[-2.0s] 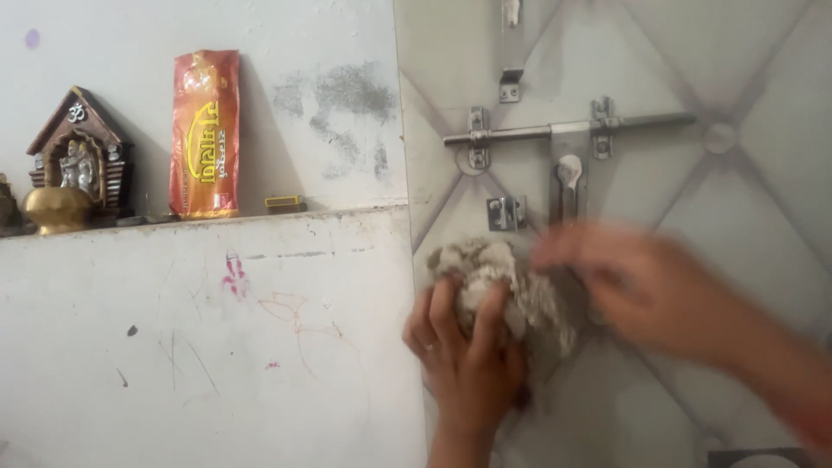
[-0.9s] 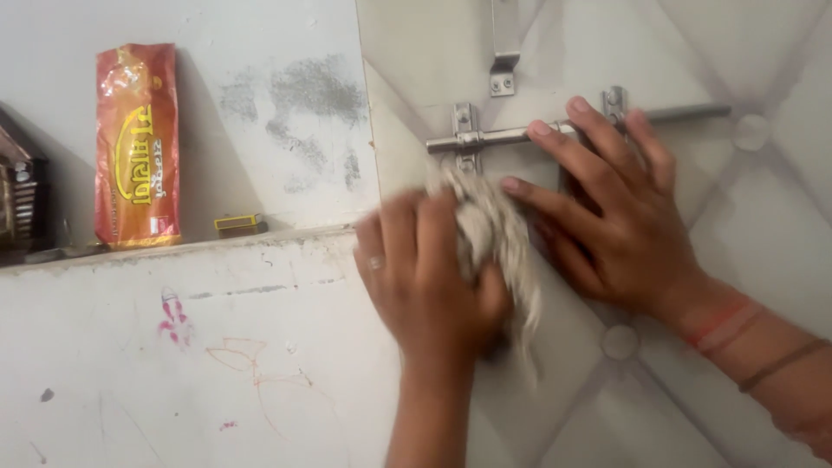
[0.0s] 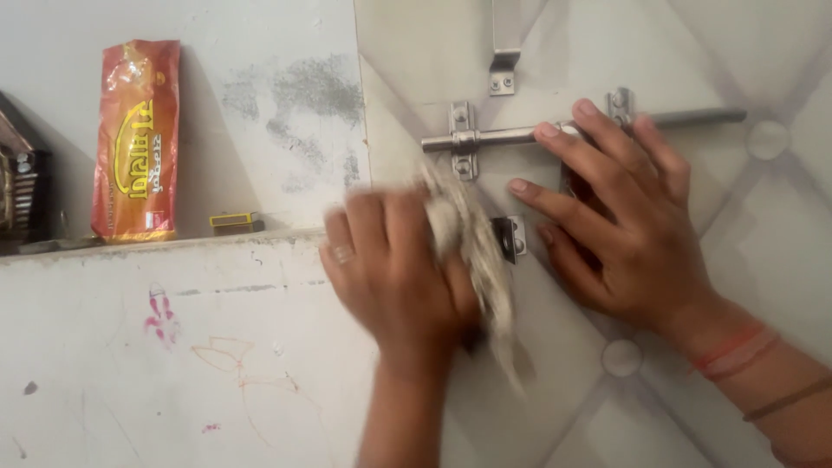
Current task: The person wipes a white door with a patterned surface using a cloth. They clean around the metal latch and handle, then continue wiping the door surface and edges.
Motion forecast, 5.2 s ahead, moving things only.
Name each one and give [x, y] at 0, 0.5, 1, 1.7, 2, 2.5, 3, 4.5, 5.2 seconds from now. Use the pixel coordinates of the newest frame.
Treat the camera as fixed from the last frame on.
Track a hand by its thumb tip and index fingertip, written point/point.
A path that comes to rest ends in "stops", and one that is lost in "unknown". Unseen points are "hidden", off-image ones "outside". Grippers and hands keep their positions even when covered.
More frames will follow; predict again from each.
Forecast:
frayed beige cleaning cloth: [458, 247] [501, 283] [522, 310] [569, 340] [592, 340] [446, 245] [448, 458] [576, 397] [572, 400]
left hand: [446, 235]/[429, 202] [486, 281]/[472, 238] [530, 320]/[497, 279] [576, 374]/[533, 319] [579, 370]/[555, 297] [442, 259]/[416, 211] [458, 404]/[420, 376] [556, 397]/[547, 359] [585, 389]/[569, 353]
right hand: [543, 223]/[517, 192] [546, 223]/[522, 196] [547, 227]/[531, 197] [549, 220]/[528, 191] [553, 212]/[531, 187] [564, 210]/[533, 186] [560, 220]/[532, 190] [565, 240]/[537, 201] [554, 301]/[553, 249]

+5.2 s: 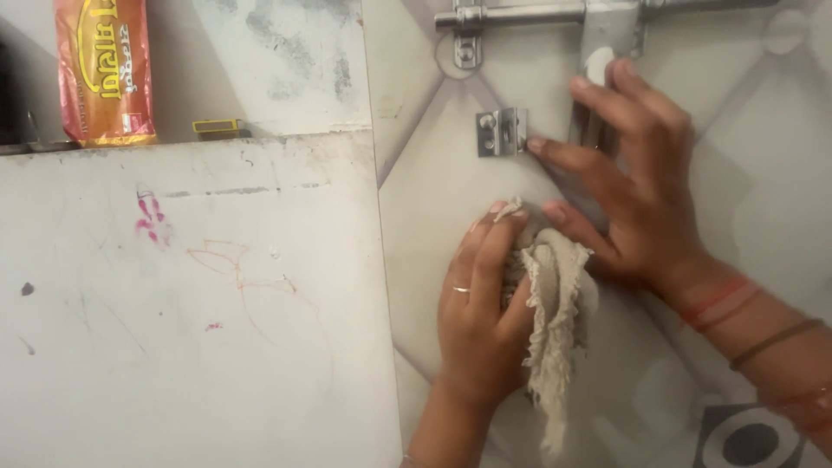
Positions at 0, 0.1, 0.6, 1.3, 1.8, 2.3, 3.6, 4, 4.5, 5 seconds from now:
frayed beige cleaning cloth: [549, 292] [550, 284] [496, 389] [476, 422] [513, 302] [509, 348] [491, 415] [532, 357] [597, 310] [635, 399]
left hand: [561, 283]/[549, 250] [549, 258]/[537, 222] [494, 366]/[485, 365] [469, 372]/[449, 352] [496, 300]/[493, 280] [502, 327]/[494, 305] [468, 389]/[453, 381] [523, 352]/[520, 333] [576, 311]/[575, 292] [606, 379]/[599, 375]
right hand: [539, 203]/[542, 151] [543, 195]/[539, 147] [579, 180]/[546, 154] [579, 179]/[548, 153] [588, 177]/[558, 150] [591, 178]/[560, 154] [595, 182]/[559, 160] [597, 178]/[564, 154] [603, 179]/[570, 157] [623, 177]/[570, 154]

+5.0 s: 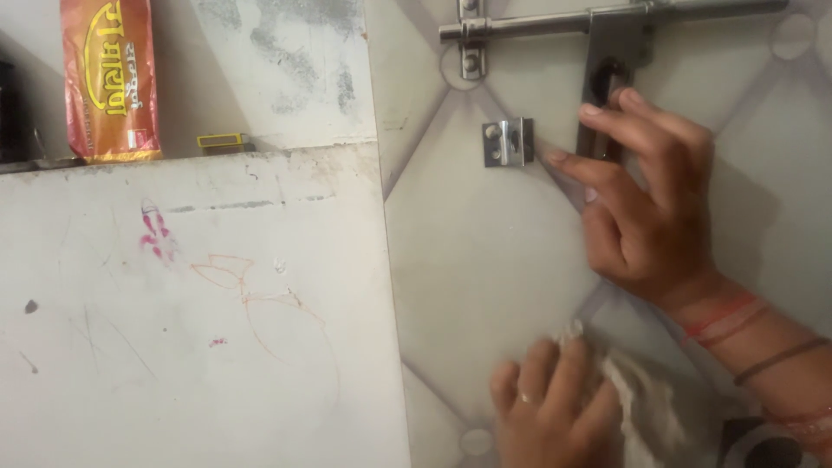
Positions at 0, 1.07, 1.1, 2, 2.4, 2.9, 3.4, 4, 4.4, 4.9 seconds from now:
frayed beige cleaning cloth: [634, 403] [617, 304] [619, 309] [624, 239] [716, 218] [717, 226] [688, 231] outside outside [828, 233]
left hand: [605, 383]/[598, 380] [611, 344]/[605, 270] [604, 352]/[606, 275] [580, 294]/[585, 214] [574, 251]/[569, 197] [639, 236]/[652, 151] [622, 243]/[638, 168] [630, 250]/[655, 168] [665, 244]/[676, 160] [741, 270]/[741, 179]
right hand: [613, 185]/[562, 163] [563, 359]/[584, 245] [572, 363]/[588, 250] [572, 280]/[606, 198] [666, 233]/[716, 162] [679, 261]/[762, 190] [669, 255]/[703, 208] outside [825, 246]/outside [781, 285]/[820, 240]

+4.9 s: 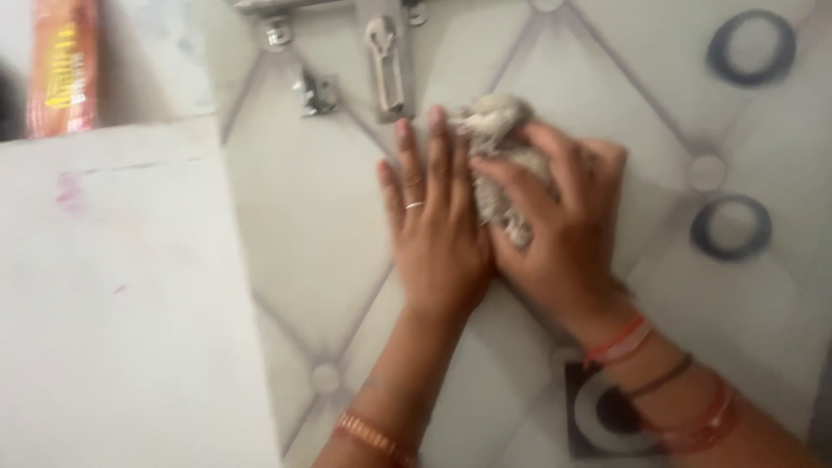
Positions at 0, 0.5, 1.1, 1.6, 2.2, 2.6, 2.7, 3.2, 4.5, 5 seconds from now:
frayed beige cleaning cloth: [504, 162] [576, 195] [573, 206] [607, 196] [661, 164] outside [799, 113] outside [735, 130] [693, 204]
left hand: [473, 202]/[457, 130] [548, 258]/[539, 202] [561, 271]/[535, 207] [574, 284]/[541, 215] [582, 172]/[578, 119] [603, 170]/[598, 108] [631, 176]/[601, 105] [639, 166]/[642, 94] [645, 156]/[639, 93] [652, 189]/[638, 134]
right hand: [499, 211]/[485, 164] [580, 237]/[567, 192] [603, 252]/[556, 206] [598, 236]/[588, 175] [666, 192]/[665, 124] [820, 137]/outside [741, 138]/[796, 74] [816, 72]/[830, 12] [707, 178]/[728, 101] [673, 211]/[696, 154]

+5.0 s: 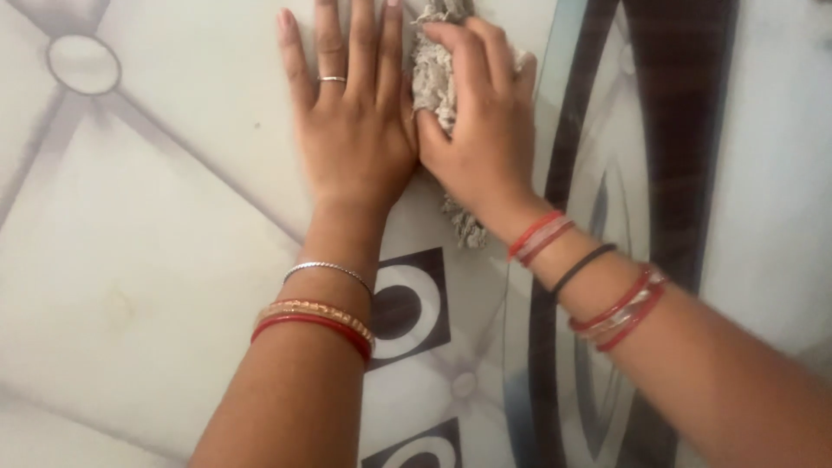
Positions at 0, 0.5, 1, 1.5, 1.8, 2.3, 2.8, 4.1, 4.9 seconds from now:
frayed beige cleaning cloth: [445, 91] [545, 63] [569, 76] [502, 80] [500, 43] [541, 70] [639, 32] [688, 73] [580, 111]
left hand: [406, 73]/[384, 1] [404, 76]/outside [404, 89]/[400, 31] [408, 103]/[401, 35] [408, 98]/[405, 31] [408, 97]/[403, 29] [401, 98]/[395, 30] [543, 117]/[529, 40] [541, 114]/[537, 38]
right hand: [430, 103]/[438, 24] [532, 68]/outside [561, 85]/[578, 10] [485, 102]/[513, 6] [502, 83]/outside [511, 72]/outside [624, 29]/outside [675, 41]/outside [563, 173]/[569, 89]

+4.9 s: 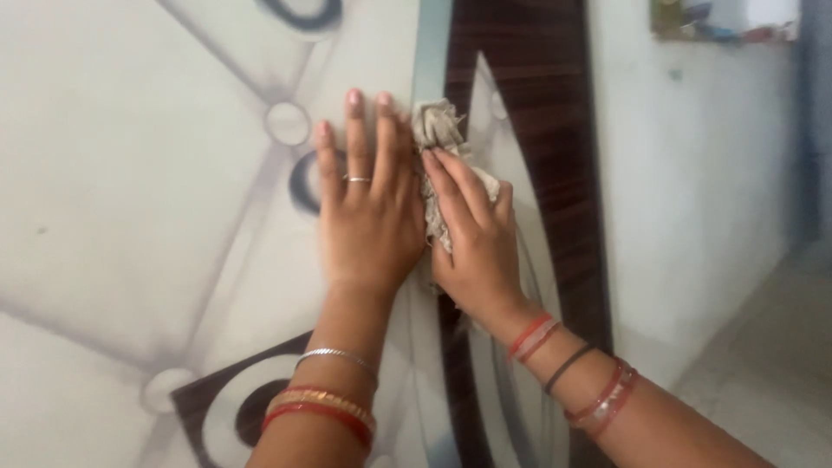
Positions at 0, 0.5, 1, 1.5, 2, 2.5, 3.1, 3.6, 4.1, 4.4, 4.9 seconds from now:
frayed beige cleaning cloth: [450, 169] [523, 235] [524, 223] [454, 249] [560, 298] [496, 222] [547, 254] [533, 170] [571, 329] [555, 321] [463, 283]
left hand: [414, 175]/[396, 105] [414, 170]/[393, 114] [418, 172]/[397, 132] [418, 171]/[395, 120] [405, 171]/[394, 115] [413, 177]/[397, 113] [408, 180]/[396, 117] [410, 181]/[397, 118] [413, 179]/[404, 117] [417, 181]/[407, 120] [419, 186]/[411, 122]
right hand: [448, 226]/[433, 151] [506, 241]/[522, 182] [513, 241]/[513, 183] [429, 295]/[445, 238] [546, 309]/[566, 256] [485, 257]/[485, 189] [536, 226]/[559, 187] [523, 150]/[550, 106] [572, 295]/[597, 278] [556, 288]/[585, 265] [448, 338]/[437, 285]

